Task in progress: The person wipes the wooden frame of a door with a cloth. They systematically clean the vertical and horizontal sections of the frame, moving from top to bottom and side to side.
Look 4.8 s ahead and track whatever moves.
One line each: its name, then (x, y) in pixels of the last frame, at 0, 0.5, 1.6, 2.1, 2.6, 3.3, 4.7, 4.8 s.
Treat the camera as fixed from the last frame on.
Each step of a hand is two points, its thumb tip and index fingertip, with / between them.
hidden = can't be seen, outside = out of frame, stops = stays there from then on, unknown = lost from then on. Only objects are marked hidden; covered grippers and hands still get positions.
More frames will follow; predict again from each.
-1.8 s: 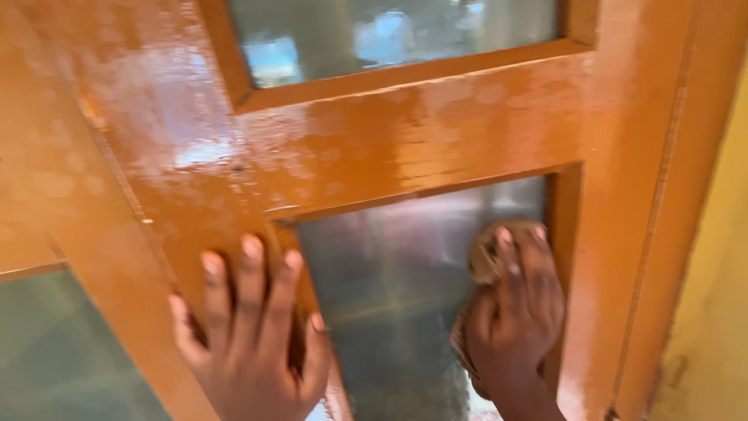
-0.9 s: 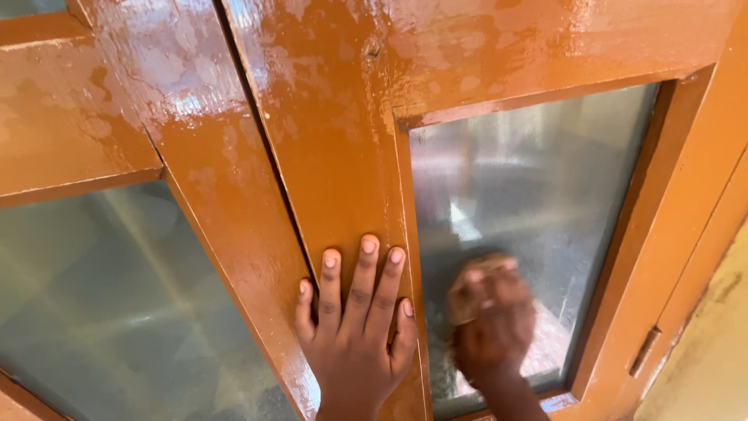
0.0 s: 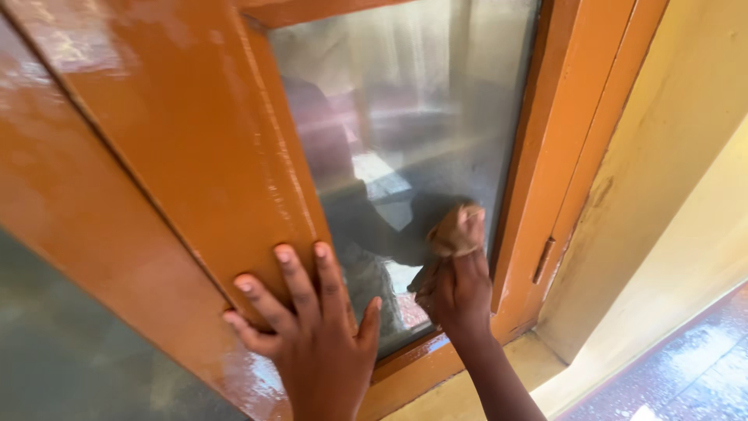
brown cleaning cloth: (450, 240) (479, 220) (393, 295) (417, 283) (472, 267) (409, 308) (530, 223) (528, 238)
left hand: (374, 295)/(319, 247) (375, 291)/(314, 269) (362, 318)/(329, 286) (362, 318)/(333, 284) (357, 309)/(338, 282) (354, 315)/(336, 285) (469, 258)/(440, 223) (468, 258)/(439, 222)
right hand: (454, 252)/(446, 218) (476, 242)/(463, 212) (393, 307)/(386, 285) (424, 292)/(423, 269) (469, 275)/(480, 244) (402, 309)/(404, 291) (534, 229)/(539, 205) (523, 238)/(529, 217)

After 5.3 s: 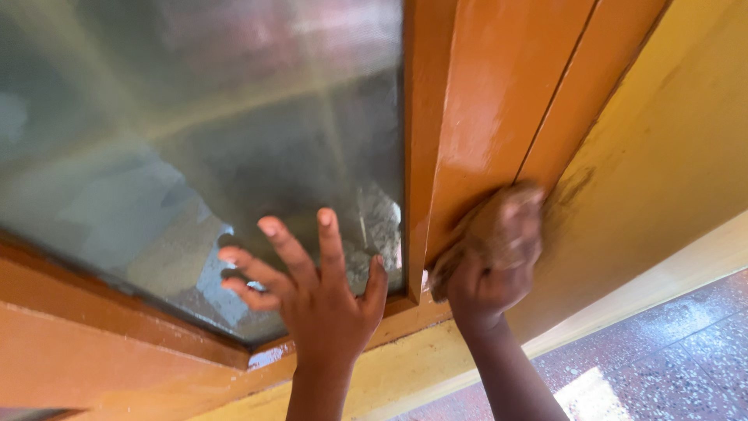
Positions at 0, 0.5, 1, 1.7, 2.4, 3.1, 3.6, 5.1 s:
brown cleaning cloth: (489, 234) (506, 230) (514, 230) (462, 260) (367, 278) (321, 280) (277, 311) outside
left hand: (374, 254)/(325, 213) (376, 266)/(344, 229) (353, 280)/(338, 245) (299, 303)/(295, 271) (279, 316)/(286, 280) (190, 366)/(189, 331) (62, 373)/(24, 341) (45, 402)/(22, 358)
right hand: (483, 230)/(505, 201) (504, 231)/(512, 203) (498, 251)/(503, 223) (470, 264)/(481, 239) (375, 286)/(377, 260) (316, 281)/(318, 253) (259, 304)/(251, 288) outside

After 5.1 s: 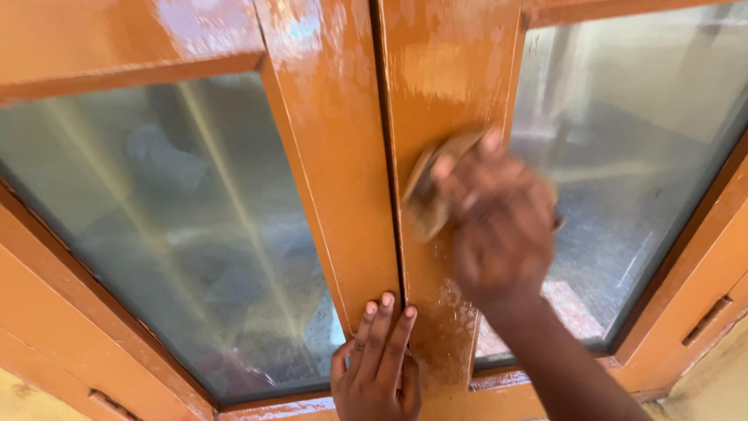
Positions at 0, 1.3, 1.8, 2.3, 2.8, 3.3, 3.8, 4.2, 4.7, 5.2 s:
brown cleaning cloth: (450, 181) outside hidden outside outside outside outside outside outside outside
left hand: (395, 349)/(405, 308) outside outside outside outside outside outside outside outside outside
right hand: (482, 193)/(443, 161) outside outside outside outside outside outside outside outside outside

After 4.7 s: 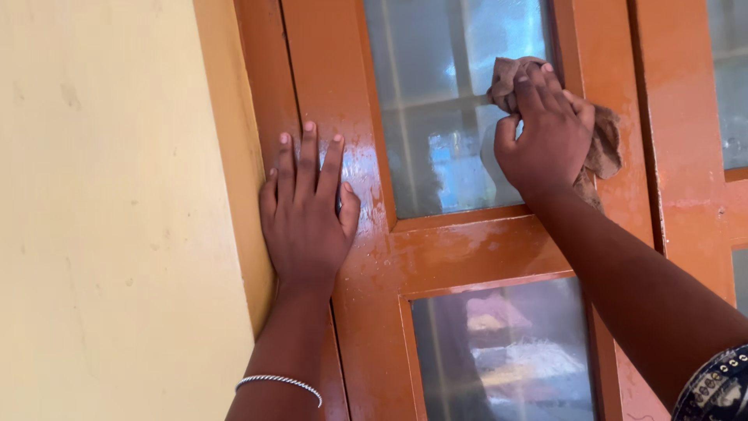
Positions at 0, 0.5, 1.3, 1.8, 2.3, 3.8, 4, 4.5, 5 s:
brown cleaning cloth: (559, 119) (554, 122) (479, 181) (514, 184) (438, 199) (453, 225) (537, 213) (430, 250) (604, 172)
left hand: (339, 186)/(334, 137) (332, 192)/(329, 146) (328, 196)/(325, 150) (326, 197)/(323, 151) (325, 196)/(318, 163) (332, 200)/(328, 160) (333, 204)/(330, 173) (335, 208)/(331, 174) (327, 205)/(328, 178)
right hand: (519, 117)/(525, 81) (515, 107)/(513, 91) (413, 222)/(410, 202) (466, 175)/(478, 188) (375, 212)/(365, 184) (403, 251)/(383, 223) (488, 214)/(491, 197) (389, 258)/(386, 216) (571, 169)/(563, 129)

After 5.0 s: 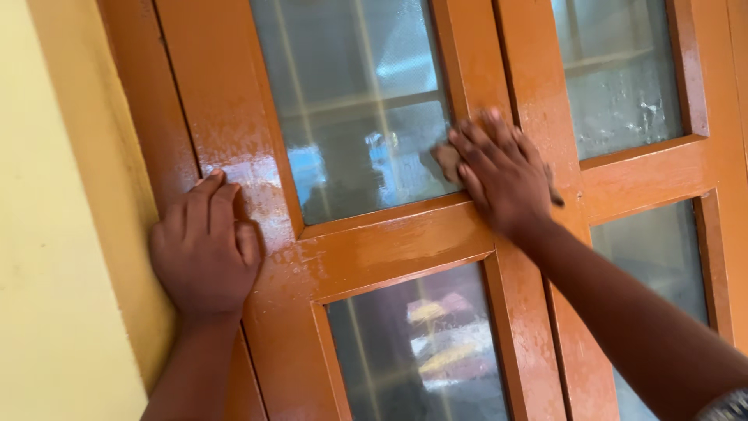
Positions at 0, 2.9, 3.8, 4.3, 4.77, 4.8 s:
brown cleaning cloth: (491, 166) (555, 158) (625, 174) (629, 177) (621, 179) (621, 176)
right hand: (464, 165)/(456, 129) (561, 148)/(552, 138) (630, 153)/(629, 143) (630, 158)/(625, 149) (603, 170)/(601, 162) (601, 161)/(597, 154)

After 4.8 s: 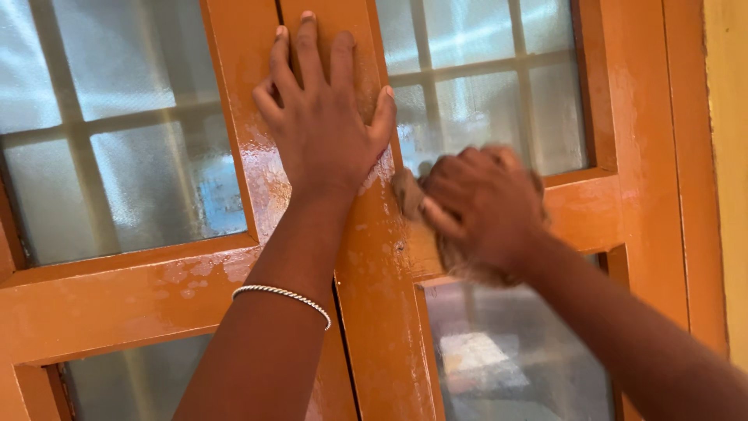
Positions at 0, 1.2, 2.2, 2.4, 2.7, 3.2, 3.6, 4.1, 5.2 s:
brown cleaning cloth: (462, 220) (466, 148) (460, 155) (499, 145) (467, 166) (481, 167) (490, 175) (509, 190) (583, 97)
left hand: (381, 91)/(342, 40) (374, 93)/(343, 45) (372, 94)/(342, 48) (370, 94)/(341, 50) (368, 98)/(341, 53) (369, 107)/(341, 53) (372, 115)/(343, 54) (412, 159)/(346, 53) (410, 177)/(348, 53)
right hand: (434, 199)/(436, 188) (466, 99)/(451, 69) (452, 121)/(424, 88) (513, 98)/(513, 52) (467, 132)/(444, 96) (495, 123)/(486, 83) (503, 141)/(504, 94) (524, 158)/(547, 126) (593, 36)/outside

